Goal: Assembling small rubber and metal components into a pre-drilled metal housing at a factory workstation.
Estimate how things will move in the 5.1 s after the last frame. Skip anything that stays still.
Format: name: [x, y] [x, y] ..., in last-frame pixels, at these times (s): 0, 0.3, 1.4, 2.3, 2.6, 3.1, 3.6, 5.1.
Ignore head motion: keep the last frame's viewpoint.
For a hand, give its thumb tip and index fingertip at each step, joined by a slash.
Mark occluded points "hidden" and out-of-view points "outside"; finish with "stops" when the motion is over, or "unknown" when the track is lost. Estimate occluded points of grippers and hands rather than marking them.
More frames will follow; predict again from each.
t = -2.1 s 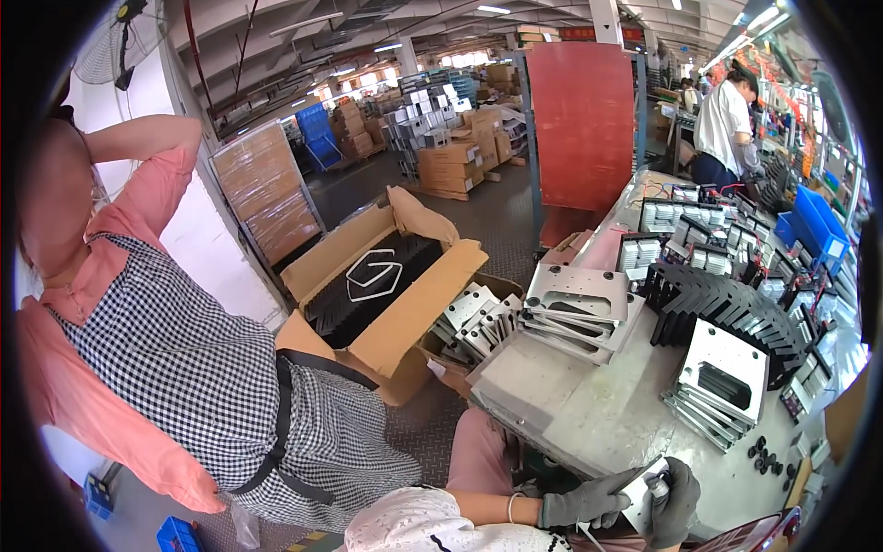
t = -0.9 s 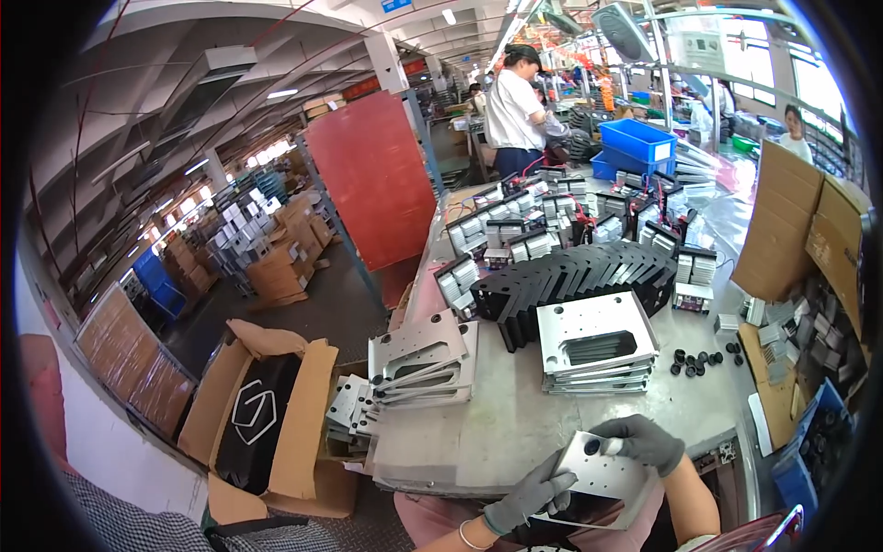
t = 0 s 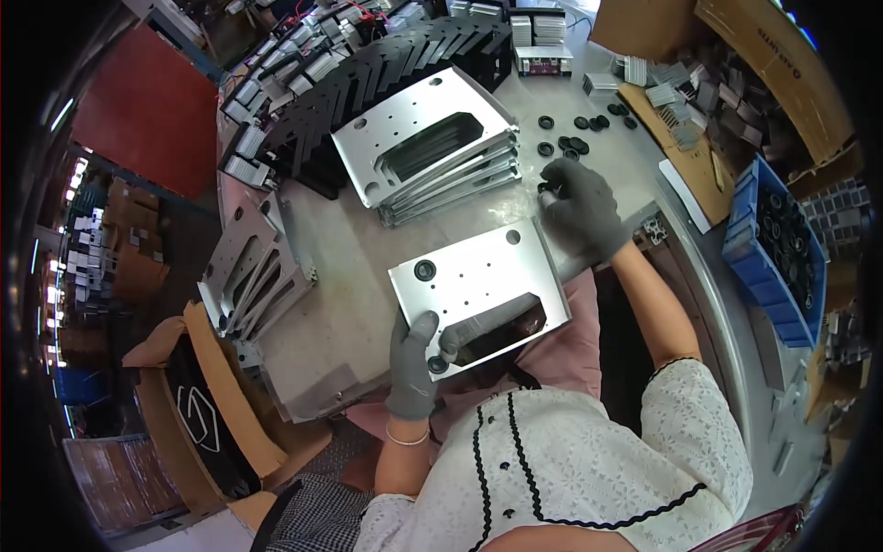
silver drilled metal housing plate: [479, 298] [477, 309] [455, 324] [463, 321] [455, 316] [486, 333] [499, 364] [511, 373]
black rubber grommet: [425, 270] [426, 283] [407, 295] [422, 296] [411, 289] hidden hidden hidden
black rubber grommet: [546, 188] [515, 243] [500, 272] [515, 283] [498, 266] hidden hidden hidden
left hand: [431, 312]/[440, 301] [433, 326]/[436, 309] [400, 339]/[404, 311] [404, 343]/[409, 312] [406, 337]/[403, 307] [451, 305]/[468, 283] [491, 310]/[488, 297] [505, 321]/[497, 313]
right hand: [547, 191]/[550, 176] [521, 254]/[522, 230] [488, 283]/[486, 246] [521, 282]/[498, 259] [500, 261]/[483, 239] [480, 274]/[466, 241] [452, 310]/[465, 297] [467, 321]/[482, 305]

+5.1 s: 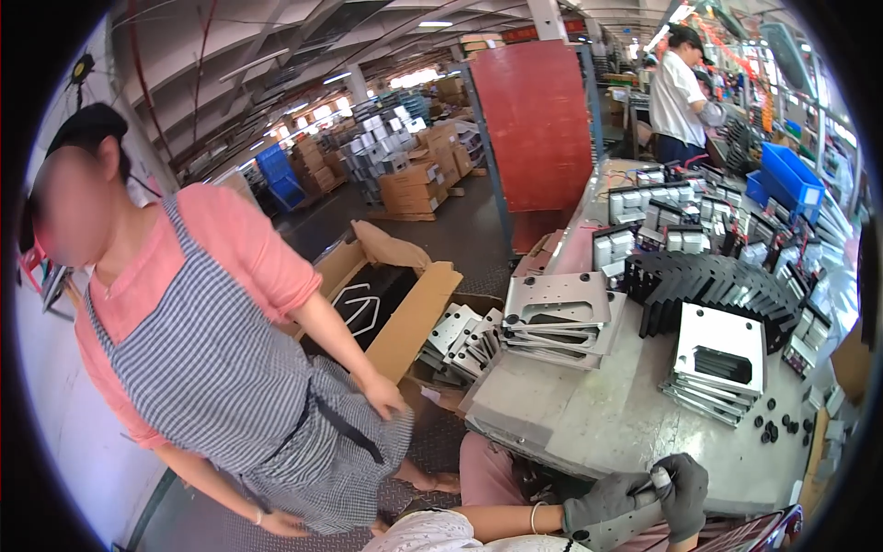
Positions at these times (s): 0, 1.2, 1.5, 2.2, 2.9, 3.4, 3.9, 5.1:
silver drilled metal housing plate: [621, 526] [567, 302] stops
silver drilled metal housing plate: [720, 349] [683, 398] [633, 444] [667, 454] [659, 500] [654, 510] [675, 478] [657, 469]
silver drilled metal housing plate: hidden [675, 403] [619, 448] [672, 455] [657, 433] stops
black rubber grommet: hidden hidden hidden [670, 432] [660, 459] [664, 471] [674, 444] [647, 436]
left hand: [656, 493]/[650, 486] [611, 384]/[623, 375] [600, 416]/[608, 401] [645, 447]/[655, 417] [640, 488]/[654, 462] [642, 485]/[656, 461] [652, 470]/[664, 448] [627, 464]/[636, 446]
right hand: [653, 469]/[662, 470] [659, 437]/[655, 416] [727, 440]/[739, 422] [663, 448]/[677, 431] [655, 462]/[669, 438] [660, 473]/[666, 456] [746, 422]/[755, 408] [699, 465]/[726, 450]

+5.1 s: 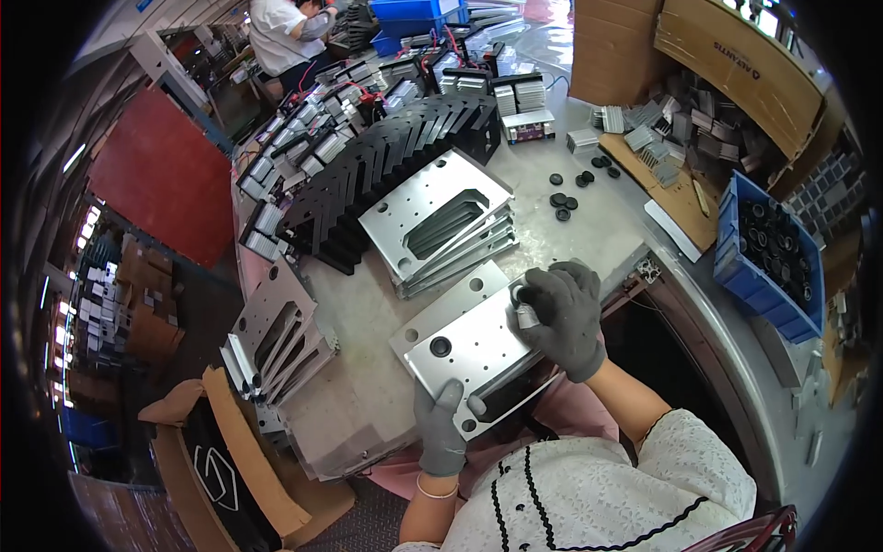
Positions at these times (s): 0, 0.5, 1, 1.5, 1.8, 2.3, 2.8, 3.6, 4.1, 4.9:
silver drilled metal housing plate: [483, 359] [473, 352] [491, 357] [488, 357] [481, 360] [485, 366] [489, 365] [485, 376] [478, 380] [473, 356]
black rubber grommet: [440, 346] [435, 344] [452, 354] [455, 355] [447, 355] [436, 352] [431, 348] [431, 344] [424, 348] [412, 345]
black rubber grommet: [520, 294] [512, 281] [524, 292] hidden hidden hidden hidden [527, 320] [520, 319] [512, 293]
left hand: [456, 381]/[447, 356] [453, 378]/[444, 356] [464, 388]/[456, 368] [468, 395]/[456, 373] [464, 396]/[453, 373] [449, 395]/[439, 365] [445, 393]/[421, 347] [429, 391]/[423, 345] [422, 392]/[414, 351] [427, 393]/[415, 349]
right hand: [522, 308]/[530, 276] [515, 290]/[522, 259] [524, 298]/[526, 268] [528, 302]/[523, 270] [516, 305]/[508, 269] [512, 305]/[502, 277] [507, 310]/[501, 279] [520, 328]/[518, 312] [513, 316]/[514, 315] [526, 278]/[501, 259]

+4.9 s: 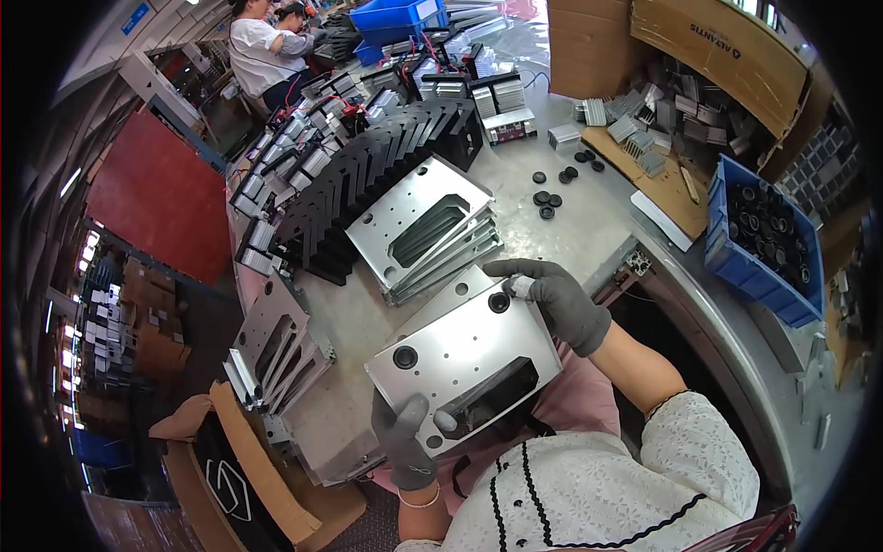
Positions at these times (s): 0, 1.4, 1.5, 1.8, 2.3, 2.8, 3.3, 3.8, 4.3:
silver drilled metal housing plate: [464, 366] [466, 366] [468, 367] [477, 362] [509, 392] [518, 393] [513, 406] [283, 346] [265, 357]
black rubber grommet: [499, 302] [483, 287] [484, 288] [494, 291] hidden hidden hidden hidden hidden
left hand: [420, 403]/[408, 361] [456, 377]/[436, 325] [459, 379]/[436, 322] [464, 364]/[436, 319] [484, 390]/[433, 328] [487, 379]/[446, 314] [486, 392]/[456, 327] [258, 384]/[246, 369] [242, 373]/[206, 412]
right hand: [512, 287]/[488, 268] [465, 352]/[446, 337] [460, 356]/[441, 340] [438, 376]/[432, 358] [462, 378]/[443, 346] [467, 360]/[459, 336] [455, 367]/[465, 351] [547, 201]/[535, 176] [556, 218]/[548, 195]

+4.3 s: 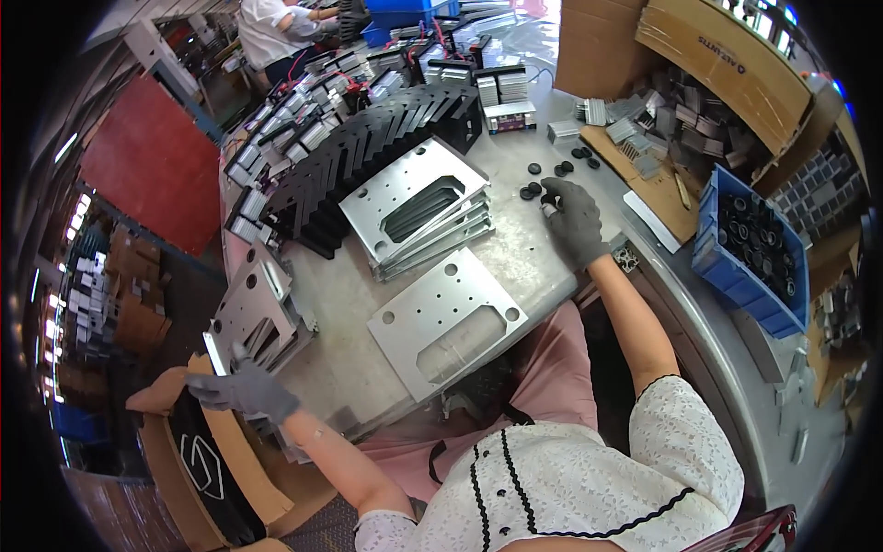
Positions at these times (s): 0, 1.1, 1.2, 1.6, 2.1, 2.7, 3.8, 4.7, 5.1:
silver drilled metal housing plate: [447, 323] [471, 335] [473, 335] [474, 335] [497, 381] [498, 383] [483, 329] [493, 367] [496, 360]
black rubber grommet: [548, 199] [415, 320] [418, 321] [424, 326] [446, 322] hidden hidden hidden hidden
black rubber grommet: hidden hidden hidden hidden hidden hidden [461, 311] [466, 337] [463, 325]
left hand: [223, 339]/[184, 377] [458, 372]/[430, 315] [466, 359]/[439, 317] [467, 365]/[444, 321] [469, 384]/[456, 325] [471, 383]/[463, 323] [453, 360]/[454, 339] [455, 378]/[464, 361] [454, 368]/[469, 360]
right hand: [550, 207]/[544, 184] [437, 337]/[430, 315] [430, 342]/[429, 323] [433, 346]/[438, 325] [447, 341]/[440, 305] [441, 324]/[450, 306] [471, 326]/[468, 308] [463, 359]/[454, 315] [468, 319]/[459, 295]

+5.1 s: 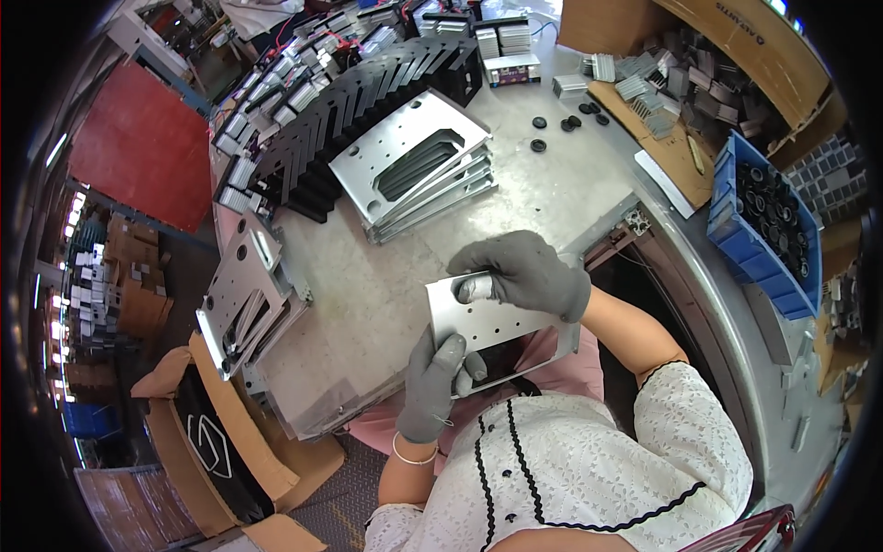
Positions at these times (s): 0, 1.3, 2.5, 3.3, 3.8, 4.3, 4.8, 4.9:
silver drilled metal housing plate: [499, 327] [442, 330] [237, 288] stops
silver drilled metal housing plate: [410, 156] [410, 156] [410, 156] [447, 277] [476, 270] [495, 307] [504, 324] [494, 318]
black rubber grommet: [464, 290] [382, 317] hidden hidden hidden hidden hidden hidden
black rubber grommet: hidden hidden hidden hidden [435, 270] [453, 281] [459, 280] [450, 277]
left hand: [454, 336]/[471, 327] [388, 356]/[396, 343] [325, 231]/[310, 210] [431, 306]/[427, 288] [454, 329]/[440, 307] [460, 334]/[452, 307] [455, 321]/[453, 293] [450, 323]/[450, 298]
right hand: [469, 283]/[459, 257] [474, 268]/[459, 240] [529, 145]/[526, 139] [455, 249]/[446, 227] [442, 293]/[443, 270] [452, 290]/[434, 260] [452, 284]/[452, 269] [451, 278]/[443, 260]

